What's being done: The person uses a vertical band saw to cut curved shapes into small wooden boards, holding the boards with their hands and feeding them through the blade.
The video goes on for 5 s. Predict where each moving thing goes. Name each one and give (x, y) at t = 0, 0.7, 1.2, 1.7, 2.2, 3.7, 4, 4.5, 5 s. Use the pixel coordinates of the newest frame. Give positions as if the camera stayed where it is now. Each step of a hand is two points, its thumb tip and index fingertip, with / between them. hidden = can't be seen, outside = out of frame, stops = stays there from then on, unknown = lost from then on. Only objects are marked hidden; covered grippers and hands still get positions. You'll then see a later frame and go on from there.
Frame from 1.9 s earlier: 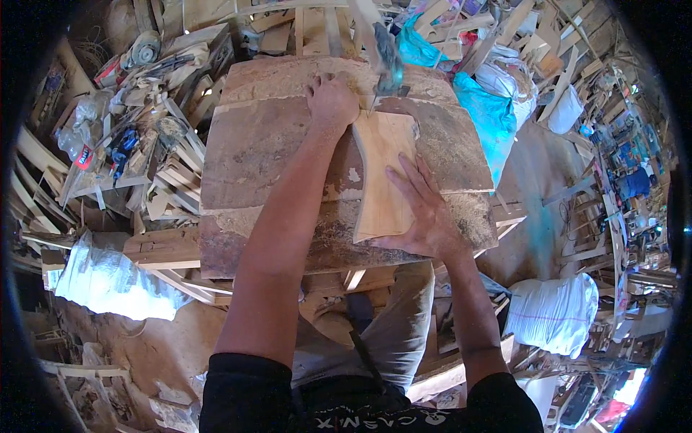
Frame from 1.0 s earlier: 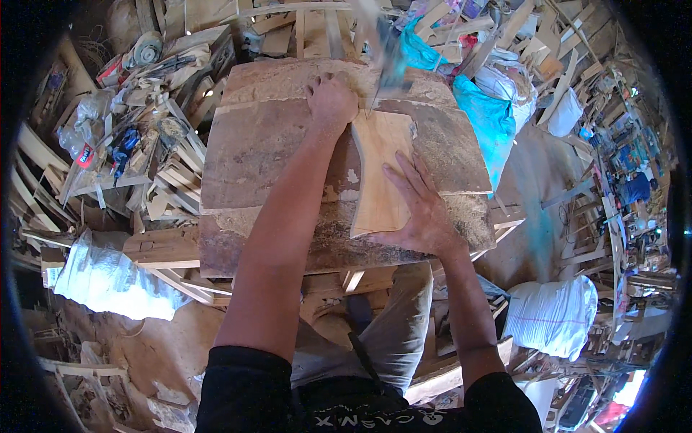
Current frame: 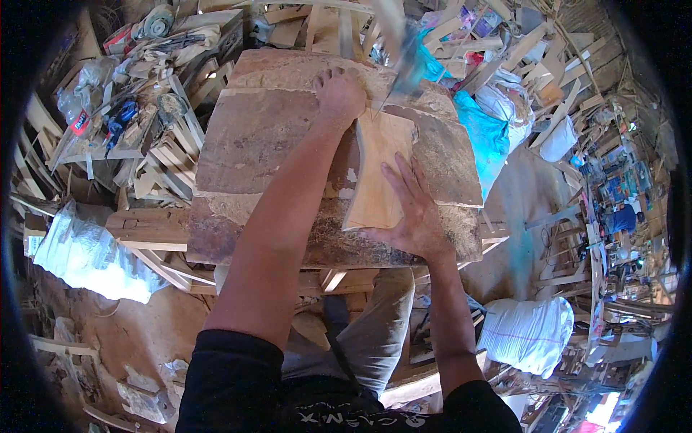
curved light wooden board: (378, 169) (378, 165) (376, 164) (376, 161) (377, 161) (373, 157) stops
right hand: (365, 234)/(387, 166) (365, 230)/(384, 161) (361, 228)/(385, 160) (359, 226)/(383, 159) (360, 225)/(383, 156) (356, 217)/(388, 151) (356, 216)/(386, 150) (354, 213)/(384, 149) (352, 211)/(385, 148)

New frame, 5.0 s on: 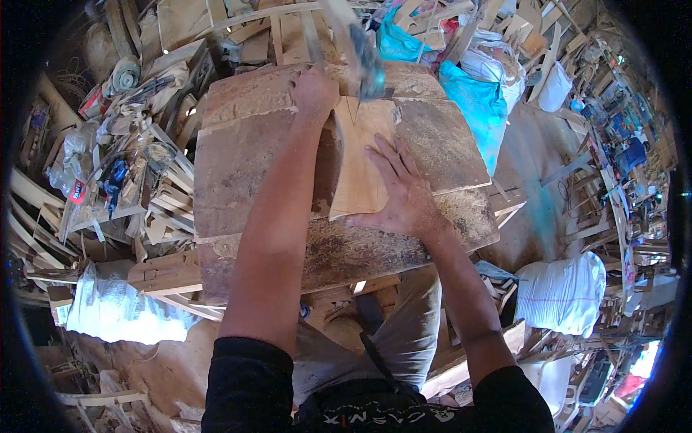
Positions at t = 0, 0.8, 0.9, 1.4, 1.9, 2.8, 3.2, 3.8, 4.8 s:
curved light wooden board: (362, 155) (359, 150) (359, 149) (370, 155) (362, 151) (364, 146) (362, 144) (360, 144) (357, 139)
left hand: (327, 83)/(322, 69) (328, 80)/(323, 68) (329, 79)/(323, 66) (354, 88)/(352, 79) (345, 83)/(344, 72) (349, 82)/(345, 73) (349, 82)/(346, 75) (352, 84)/(357, 69) (357, 80)/(359, 67)
right hand: (355, 220)/(373, 149) (347, 217)/(370, 145) (348, 216)/(370, 145) (357, 219)/(389, 149) (350, 211)/(393, 142) (343, 203)/(389, 141) (338, 199)/(387, 140) (330, 194)/(385, 140) (327, 186)/(380, 139)

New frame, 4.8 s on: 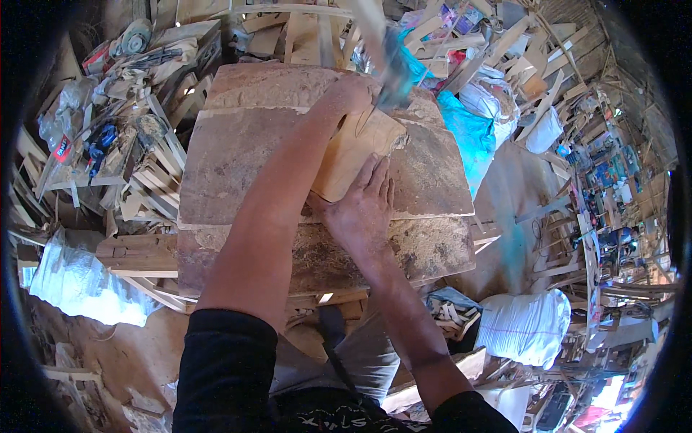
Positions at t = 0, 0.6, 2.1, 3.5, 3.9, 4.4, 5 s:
curved light wooden board: (355, 152) (350, 154) (355, 149) (352, 145) (351, 144) (350, 142) (350, 137)
left hand: (364, 94)/(369, 82) (356, 86)/(358, 82) (333, 93)/(344, 85) (332, 85)/(332, 76) (330, 84)/(337, 72) (329, 82)/(334, 70) (353, 93)/(357, 80)
right hand: (320, 192)/(380, 156) (330, 208)/(382, 151) (379, 156)/(379, 136) (380, 151)/(379, 131) (379, 150)/(380, 130) (379, 146)/(379, 127) (371, 145)/(382, 135)

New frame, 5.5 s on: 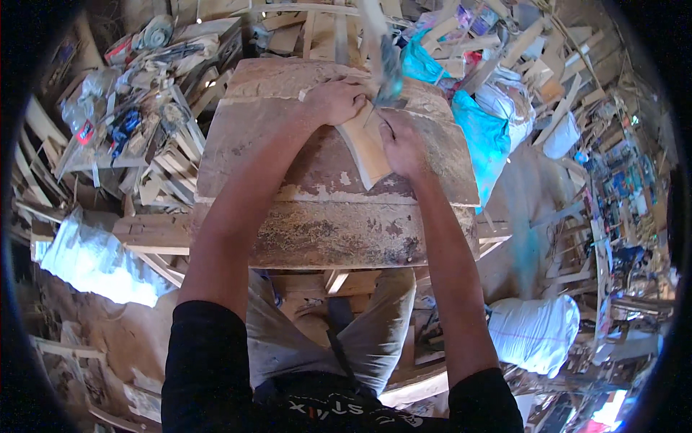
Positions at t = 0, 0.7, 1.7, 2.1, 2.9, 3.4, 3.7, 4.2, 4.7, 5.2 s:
curved light wooden board: (362, 134) (362, 128) (364, 124) (363, 123) (363, 120) (361, 119) stops
left hand: (361, 100)/(362, 93) (356, 94)/(358, 90) (360, 89)/(366, 85) (361, 85)/(368, 80) (360, 81)/(368, 71) (361, 78)/(364, 68) (358, 76)/(365, 67) (358, 74)/(364, 67) (360, 71)/(360, 64) (360, 69)/(359, 63)

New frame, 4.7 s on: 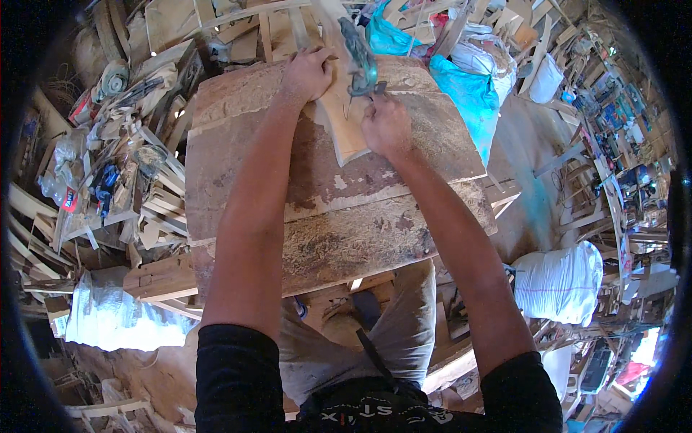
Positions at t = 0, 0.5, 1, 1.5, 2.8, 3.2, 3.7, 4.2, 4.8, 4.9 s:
curved light wooden board: (341, 107) (341, 106) (341, 105) (341, 103) (338, 101) (340, 98) (335, 94) (343, 94) stops
left hand: (328, 61)/(327, 53) (328, 58)/(326, 52) (326, 60)/(328, 50) (324, 59)/(328, 50) (324, 56)/(327, 46) (322, 56)/(325, 46) (317, 59)/(307, 44) (329, 81)/(315, 68) stops
right hand: (369, 108)/(369, 92) (371, 106)/(367, 87) (369, 108)/(369, 93) (370, 104)/(369, 93) (367, 102)/(369, 95) (366, 100)/(366, 90) (359, 107)/(365, 108) (360, 105)/(368, 106) (360, 93)/(367, 98) (361, 92)/(369, 99)

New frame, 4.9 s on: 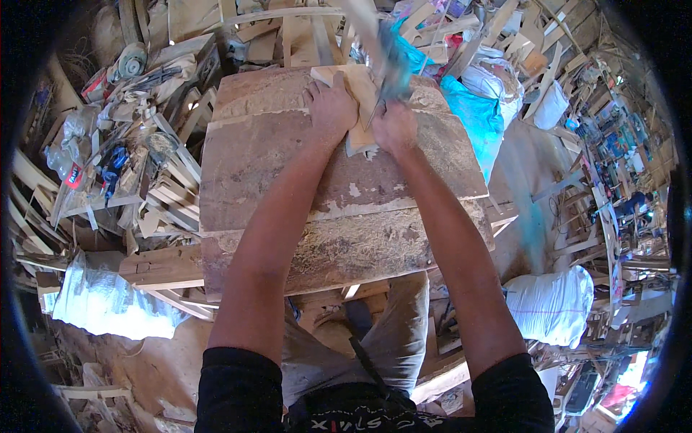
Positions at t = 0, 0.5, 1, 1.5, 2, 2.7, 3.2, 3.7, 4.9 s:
curved light wooden board: (360, 104) (358, 105) (360, 104) (359, 101) (356, 100) (362, 97) (353, 97) (334, 111) (305, 172)
narrow curved wooden piece: hidden hidden hidden hidden hidden hidden hidden (387, 103) (455, 166)
left hand: (347, 90)/(337, 78) (345, 89)/(336, 75) (346, 88)/(336, 73) (345, 87)/(338, 73) (342, 85)/(335, 70) (349, 81)/(341, 64) (346, 79)/(338, 63) (318, 97)/(333, 76) (268, 202)/(259, 180)
right hand: (379, 106)/(384, 114) (375, 109)/(385, 108) (376, 103)/(383, 102) (375, 103)/(381, 103) (371, 105)/(380, 100) (374, 106)/(384, 98) (365, 100)/(372, 99) (394, 106)/(396, 91) (283, 153)/(287, 141)

